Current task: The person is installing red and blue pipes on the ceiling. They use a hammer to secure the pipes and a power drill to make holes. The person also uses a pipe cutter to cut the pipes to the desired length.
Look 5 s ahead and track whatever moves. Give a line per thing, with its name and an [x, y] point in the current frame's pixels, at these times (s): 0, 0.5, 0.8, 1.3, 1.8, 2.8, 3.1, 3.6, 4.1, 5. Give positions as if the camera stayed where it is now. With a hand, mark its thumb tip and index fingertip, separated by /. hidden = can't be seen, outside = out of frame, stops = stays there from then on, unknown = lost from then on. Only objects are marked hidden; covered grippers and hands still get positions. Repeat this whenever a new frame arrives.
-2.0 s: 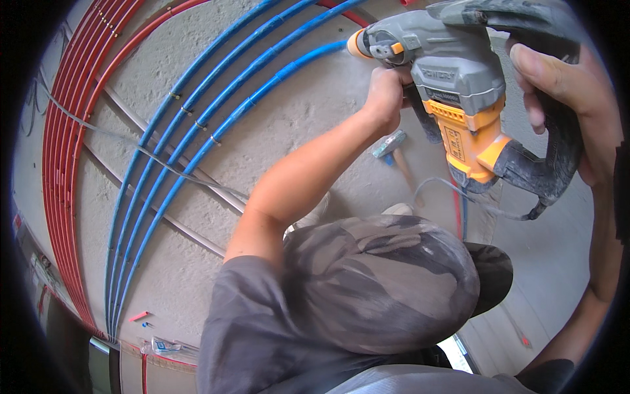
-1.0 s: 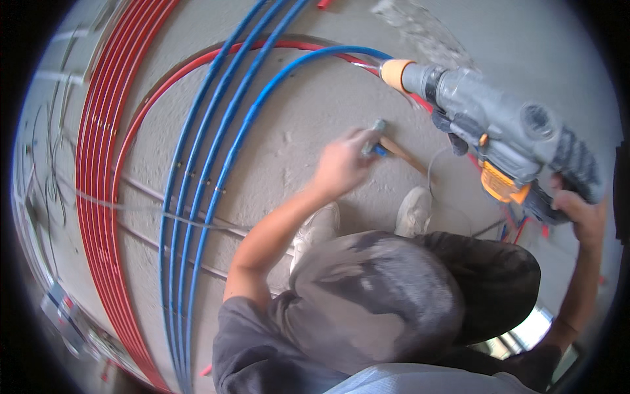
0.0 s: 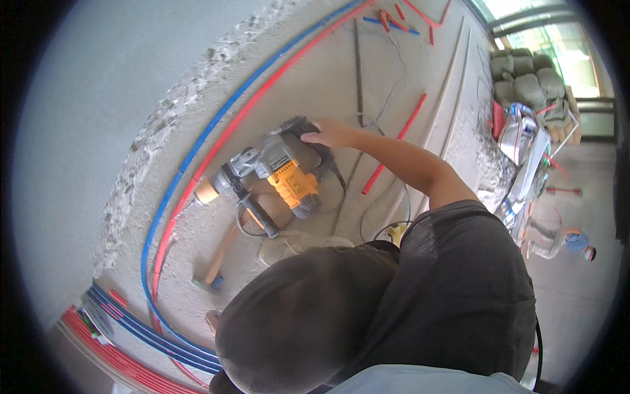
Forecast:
grey and orange power drill: [279, 169] [265, 173] stops
wooden-handled hammer: [219, 256] [219, 256] [219, 256] [219, 256] [219, 256] [219, 256] [219, 256] [219, 256] [230, 267] [178, 312]
straight red pipe length: [396, 144] [396, 147] [399, 153] [289, 94] [237, 253] [203, 270] stops
small green wall plug: hidden hidden hidden [261, 334] [261, 332] [232, 330] [232, 330] [219, 335] hidden hidden
left hand: [216, 309]/[211, 307] [200, 313]/[194, 312] [200, 335]/[194, 335] [289, 356]/[282, 357] [266, 330]/[257, 331] [254, 335]/[252, 333] [245, 331]/[231, 330] [223, 333]/[217, 331] [194, 343]/[189, 340] [184, 327]/[181, 325]
right hand: [306, 134]/[311, 128] [392, 141]/[395, 141] [394, 147]/[395, 144] [296, 108]/[290, 101] [229, 240]/[223, 234] [227, 314]/[221, 309] [324, 164]/[324, 160] [347, 192]/[344, 186] [257, 238]/[241, 232] [210, 308]/[201, 291]

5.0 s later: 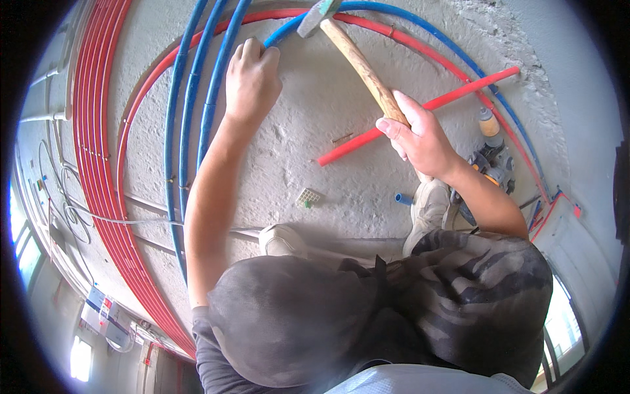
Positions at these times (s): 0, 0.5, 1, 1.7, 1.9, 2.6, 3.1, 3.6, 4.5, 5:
wooden-handled hammer: [356, 61] [353, 74] [349, 74] [319, 68] [323, 61] [335, 57] [313, 74] [366, 50] [379, 68] [369, 76]
small green wall plug: hidden [248, 62] [254, 39] [254, 39] [254, 39] [254, 39] [254, 39] [254, 39] [254, 39] hidden
small metal pipe clip: [343, 138] [343, 138] [343, 138] [343, 138] [343, 138] [343, 138] [343, 138] [343, 138] [265, 64] [273, 45]
left hand: [268, 60]/[273, 55] [245, 64]/[249, 56] [269, 64]/[270, 57] [271, 57]/[271, 57] [272, 58]/[272, 57] [261, 64]/[263, 43] [255, 61]/[259, 44] [323, 131]/[329, 121] [254, 72]/[256, 65] [264, 57]/[269, 43]
right hand: [379, 123]/[380, 101] [374, 131]/[374, 108] [372, 132]/[373, 109] [363, 125]/[365, 89] [365, 124]/[367, 86] [367, 123]/[368, 81] [365, 118]/[360, 78] [390, 111]/[396, 77] [394, 127]/[400, 105] [388, 132]/[395, 109]

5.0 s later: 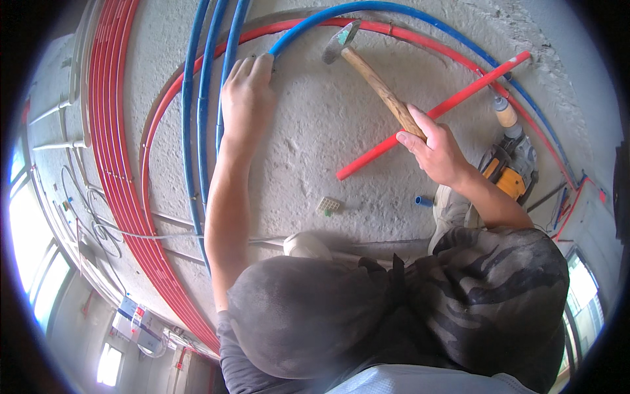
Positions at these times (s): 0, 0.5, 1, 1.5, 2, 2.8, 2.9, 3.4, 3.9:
wooden-handled hammer: [372, 81] [329, 82] [293, 88] [299, 86] [247, 51] [312, 83] [312, 88] [360, 82] [398, 175]
left hand: [267, 74]/[269, 59] [258, 64]/[265, 57] [268, 78]/[262, 68] [271, 81]/[264, 72] [272, 82]/[265, 72] [276, 83]/[273, 78] [274, 84]/[272, 79] [258, 157]/[251, 152] [257, 150]/[253, 148]
right hand: [400, 135]/[406, 110] [384, 136]/[386, 97] [373, 130]/[366, 87] [384, 117]/[371, 75] [370, 91]/[355, 37] [382, 115]/[373, 77] [385, 116]/[374, 79] [414, 121]/[416, 87] [268, 85]/[260, 86]

